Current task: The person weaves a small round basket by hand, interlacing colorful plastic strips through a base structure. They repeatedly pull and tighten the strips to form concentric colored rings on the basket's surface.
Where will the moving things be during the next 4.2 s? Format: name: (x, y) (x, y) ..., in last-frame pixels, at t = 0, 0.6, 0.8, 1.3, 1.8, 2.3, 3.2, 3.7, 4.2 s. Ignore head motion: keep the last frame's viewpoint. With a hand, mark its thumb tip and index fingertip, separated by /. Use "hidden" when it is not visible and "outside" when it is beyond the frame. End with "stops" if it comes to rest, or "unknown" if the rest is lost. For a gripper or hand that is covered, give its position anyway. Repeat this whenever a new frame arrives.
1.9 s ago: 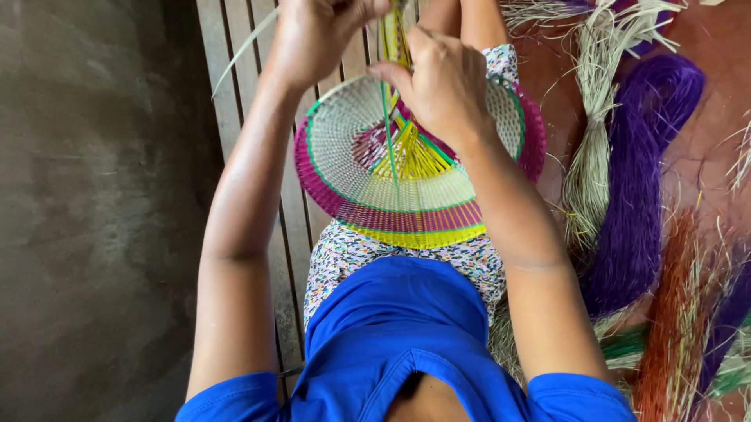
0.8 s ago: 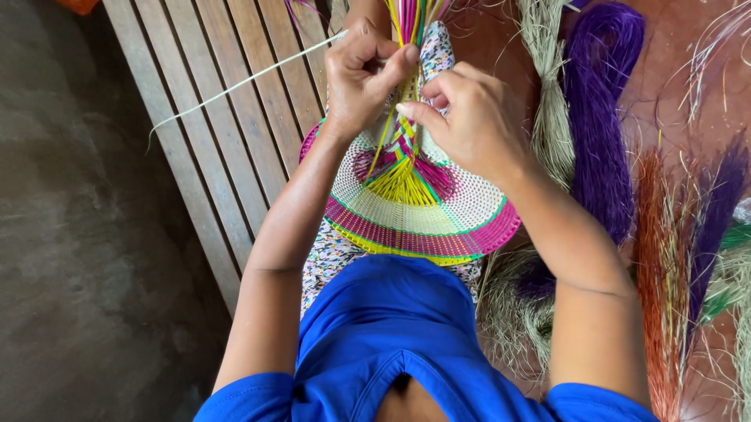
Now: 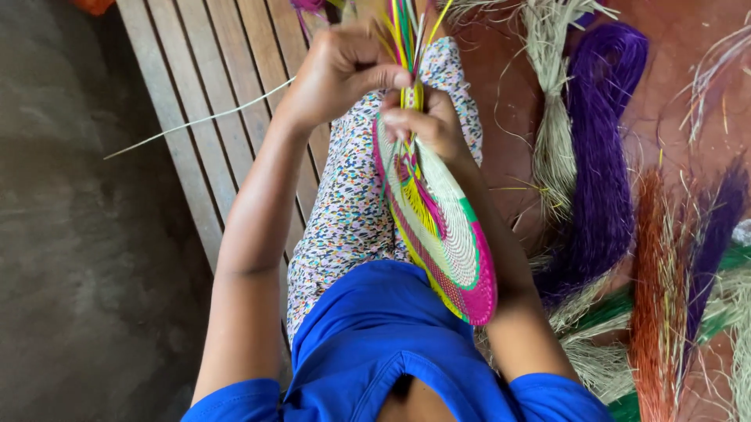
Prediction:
round multicolored woven fan: (429, 209) (384, 160) (381, 159) (380, 159) (383, 153) (392, 150) (394, 147) (396, 151) (389, 151)
left hand: (413, 74)/(396, 79) (393, 48)/(376, 59) (369, 57)/(373, 61) (386, 49)/(364, 60) (376, 51)/(380, 55) (388, 44)/(384, 50) (392, 32)/(365, 54) (398, 41)/(381, 51) (392, 41)/(375, 56)
right hand: (386, 111)/(387, 105) (370, 61)/(373, 70) (365, 81)/(371, 69) (359, 62)/(374, 14) (366, 55)/(384, 40) (399, 16)/(407, 16) (393, 75)/(404, 75) (402, 66)/(401, 76) outside

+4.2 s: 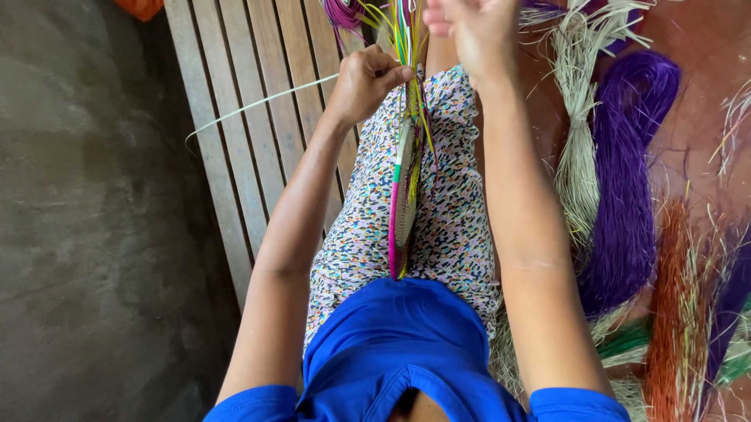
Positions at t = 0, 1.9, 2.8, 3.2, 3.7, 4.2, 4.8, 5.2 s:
round multicolored woven fan: (404, 178) (396, 178) (390, 184) (388, 186) (393, 176) (368, 165) (429, 200) (434, 200)
left hand: (415, 72)/(396, 84) (395, 58)/(367, 83) (391, 69)/(371, 84) (387, 61)/(362, 83) (387, 77)/(366, 83) (338, 22)/(283, 54) (452, 83)/(448, 82) (460, 82)/(447, 88)
right hand: outside (381, 13)/(396, 37) (427, 31)/(412, 46) (398, 130)/(401, 120) (393, 25)/(398, 41) (338, 102)/(375, 82) (480, 52)/(505, 38) (443, 153)/(453, 141)

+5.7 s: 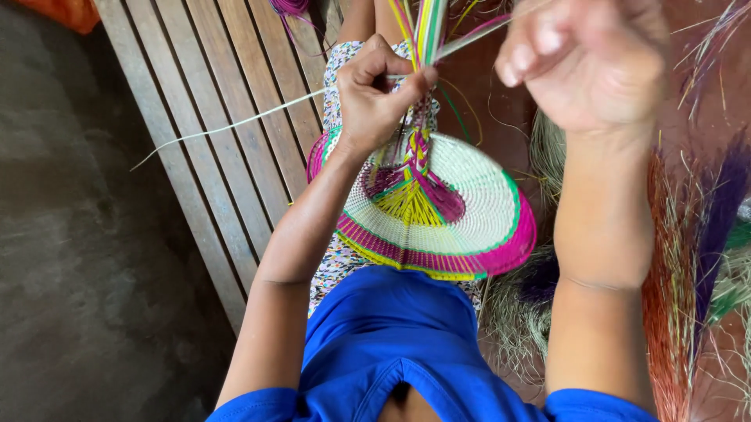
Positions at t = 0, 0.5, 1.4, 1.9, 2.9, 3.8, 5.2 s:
round multicolored woven fan: (418, 193) (416, 198) (377, 168) (372, 170) (368, 171) (361, 168) (379, 178)
left hand: (431, 69)/(411, 80) (412, 71)/(395, 77) (360, 58)/(361, 71) (364, 68)/(344, 75) (371, 56)/(350, 65) (358, 50)/(328, 69) (374, 54)/(368, 61)
right hand: (575, 24)/(537, 31) (388, 103)/(390, 116) (357, 55)/(357, 54) (372, 88)/(384, 105) (369, 10)/(400, 28) (354, 51)/(357, 63) (368, 51)/(399, 27)

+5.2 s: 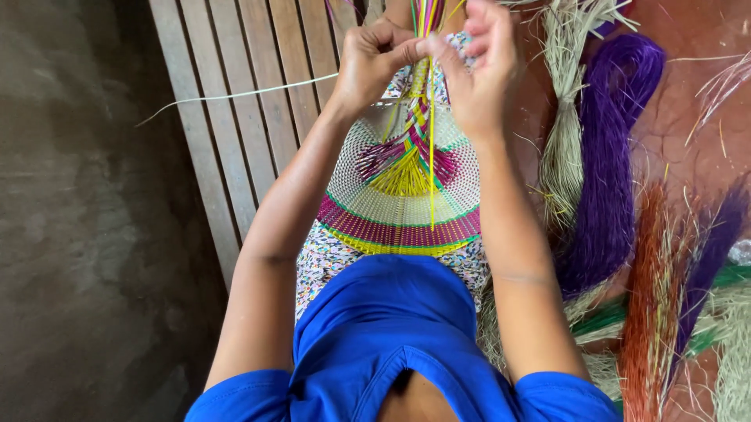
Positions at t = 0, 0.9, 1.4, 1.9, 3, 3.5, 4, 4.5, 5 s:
round multicolored woven fan: (408, 170) (410, 174) (411, 179) (432, 194) (388, 158) (391, 166) (395, 172) (392, 166) (393, 165)
left hand: (425, 44)/(417, 50) (431, 52)/(414, 49) (427, 36)/(401, 55) (451, 45)/(412, 62) (400, 39)/(384, 53) (399, 41)/(372, 65) (388, 49)/(373, 65) (403, 43)/(367, 60) (403, 42)/(367, 59)

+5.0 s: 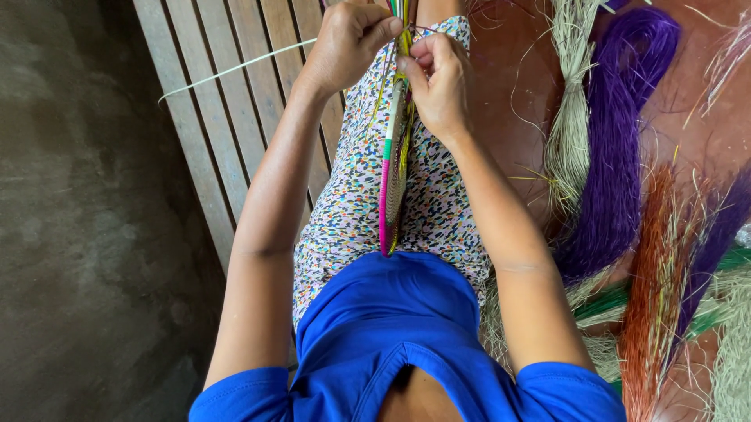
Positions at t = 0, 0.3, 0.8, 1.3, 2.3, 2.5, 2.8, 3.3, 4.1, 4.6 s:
round multicolored woven fan: (394, 155) (395, 155) (390, 153) (390, 154) (369, 152) (373, 159) (403, 177) (413, 182) (430, 184) (424, 189)
left hand: (403, 21)/(364, 41) (401, 21)/(366, 42) (402, 23)/(366, 41) (393, 9)/(357, 36) unknown

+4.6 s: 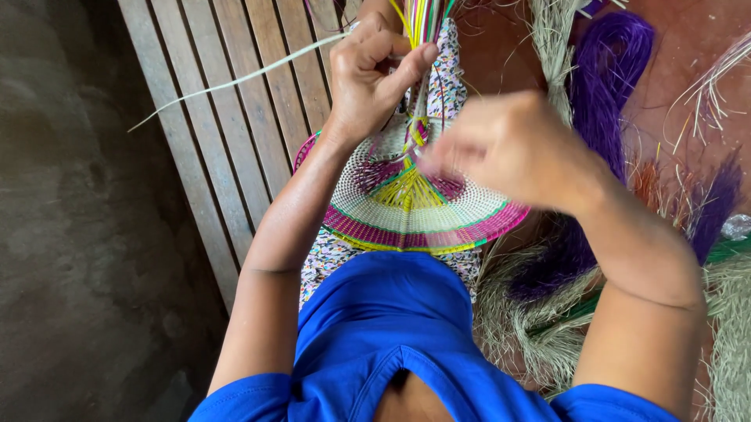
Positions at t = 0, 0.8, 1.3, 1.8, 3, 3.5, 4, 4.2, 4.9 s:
round multicolored woven fan: (408, 179) (417, 189) (379, 149) (378, 153) (376, 151) (368, 155) (381, 135) (398, 157) (426, 180)
left hand: (430, 49)/(410, 66) (430, 43)/(400, 58) (388, 15)/(358, 38) (382, 14)/(345, 41) (380, 22)/(365, 32) (362, 10)/(335, 36) outside/(337, 36) (396, 28)/(395, 41) (430, 53)/(415, 68)
right hand: (431, 145)/(440, 145) (388, 97)/(388, 87) (387, 42)/outside outside (396, 39)/(404, 51) (369, 79)/(348, 33) (350, 67)/(387, 53) (388, 66)/(429, 34) (430, 94)/(461, 57)

